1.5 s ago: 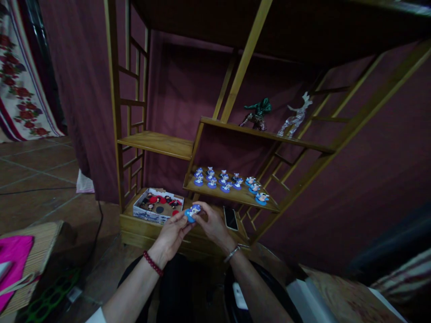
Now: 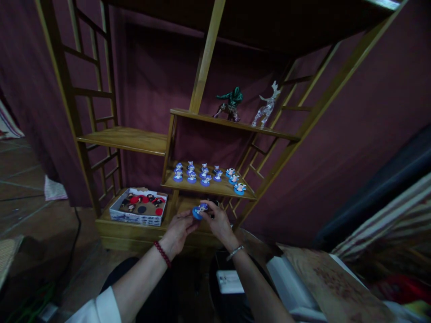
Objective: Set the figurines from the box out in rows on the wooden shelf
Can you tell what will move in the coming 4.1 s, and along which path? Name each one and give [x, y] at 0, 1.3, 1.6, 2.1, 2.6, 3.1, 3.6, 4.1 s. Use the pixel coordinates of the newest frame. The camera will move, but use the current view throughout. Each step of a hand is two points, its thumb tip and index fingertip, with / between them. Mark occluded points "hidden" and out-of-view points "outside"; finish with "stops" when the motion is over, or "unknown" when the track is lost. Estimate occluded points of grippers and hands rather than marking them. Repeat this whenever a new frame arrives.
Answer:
purple figurine on light blue base: [200, 211] [164, 219] [166, 218] [187, 214] [217, 199] [223, 188] [221, 184] [220, 184]
left hand: [195, 218]/[196, 212] [163, 224]/[161, 219] [164, 223]/[163, 219] [184, 221]/[185, 216] [214, 213]/[216, 200] [221, 206]/[226, 194] [220, 206]/[224, 191] [220, 200]/[224, 191]
right hand: [201, 212]/[200, 203] [165, 221]/[163, 212] [167, 220]/[165, 210] [189, 216]/[187, 207] [220, 200]/[218, 192] [226, 188]/[224, 182] [224, 185]/[221, 179] [224, 185]/[221, 177]

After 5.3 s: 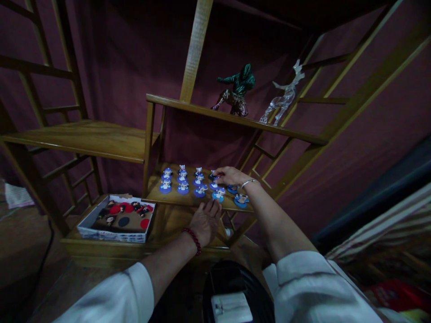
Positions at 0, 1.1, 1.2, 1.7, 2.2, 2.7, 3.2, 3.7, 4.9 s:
right hand: [216, 182]/[212, 176] [215, 184]/[212, 179] [215, 184]/[212, 179] [217, 184]/[213, 176] [219, 191]/[215, 184] [221, 197]/[215, 192] [222, 196]/[216, 194] [221, 196]/[214, 190] [223, 196]/[214, 187]

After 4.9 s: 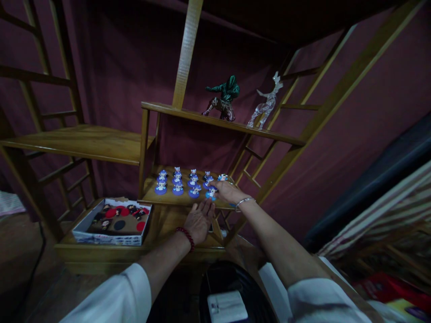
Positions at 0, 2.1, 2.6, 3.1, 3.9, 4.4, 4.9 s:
right hand: [216, 195]/[208, 187] [238, 211]/[244, 203] [231, 202]/[239, 194] [230, 202]/[236, 194] unknown

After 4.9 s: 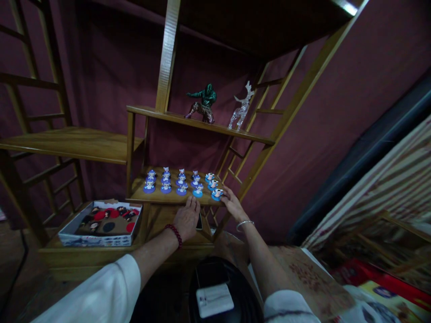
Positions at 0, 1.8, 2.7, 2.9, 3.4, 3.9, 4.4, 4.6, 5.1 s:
left hand: [194, 225]/[199, 203] [194, 228]/[199, 202] [196, 228]/[199, 202] [196, 228]/[199, 202] [193, 230]/[198, 202] [187, 224]/[193, 208] [188, 227]/[192, 211] stops

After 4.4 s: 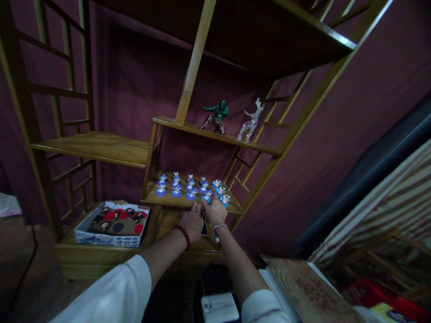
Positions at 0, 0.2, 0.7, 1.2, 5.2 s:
purple figurine on light blue base: [207, 196] [207, 196] [207, 196] [208, 197] [217, 200]
left hand: [198, 232]/[201, 217] [198, 233]/[202, 218] [198, 234]/[201, 220] [198, 234]/[200, 223] [114, 233]/[114, 239]
right hand: [204, 199]/[212, 193] [204, 200]/[212, 194] [204, 200]/[212, 197] [205, 202]/[212, 196] [125, 219]/[127, 213]

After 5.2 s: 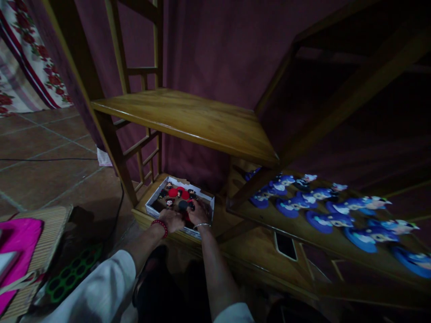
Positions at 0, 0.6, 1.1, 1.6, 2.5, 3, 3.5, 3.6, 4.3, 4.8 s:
small dark figurine on red base: [191, 209] [193, 213] [193, 209] [192, 211] [189, 213] [181, 206] [179, 206] [179, 207] [182, 208] [184, 208]
left hand: [180, 222]/[179, 226] [181, 221]/[182, 224] [187, 219]/[187, 219] unknown
right hand: [190, 208]/[191, 200] [196, 211]/[193, 209] [197, 208]/[196, 202] [189, 204]/[185, 196] [194, 212]/[195, 202] [184, 211]/[181, 201] unknown

